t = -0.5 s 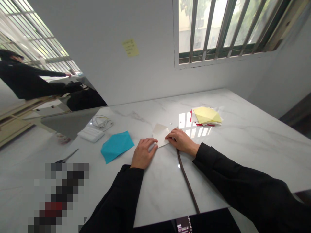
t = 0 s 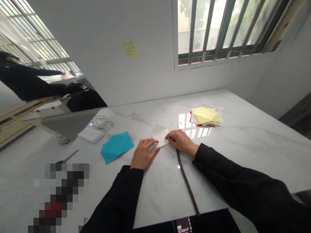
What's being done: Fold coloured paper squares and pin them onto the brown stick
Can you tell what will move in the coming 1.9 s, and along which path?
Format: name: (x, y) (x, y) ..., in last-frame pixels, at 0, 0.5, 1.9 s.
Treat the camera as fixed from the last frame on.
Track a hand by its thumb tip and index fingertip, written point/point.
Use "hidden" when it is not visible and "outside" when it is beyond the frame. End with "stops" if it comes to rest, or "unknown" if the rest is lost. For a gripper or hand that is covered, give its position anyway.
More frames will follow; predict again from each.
right hand: (170, 139)/(165, 140) (169, 138)/(164, 138) (163, 143)/(166, 141)

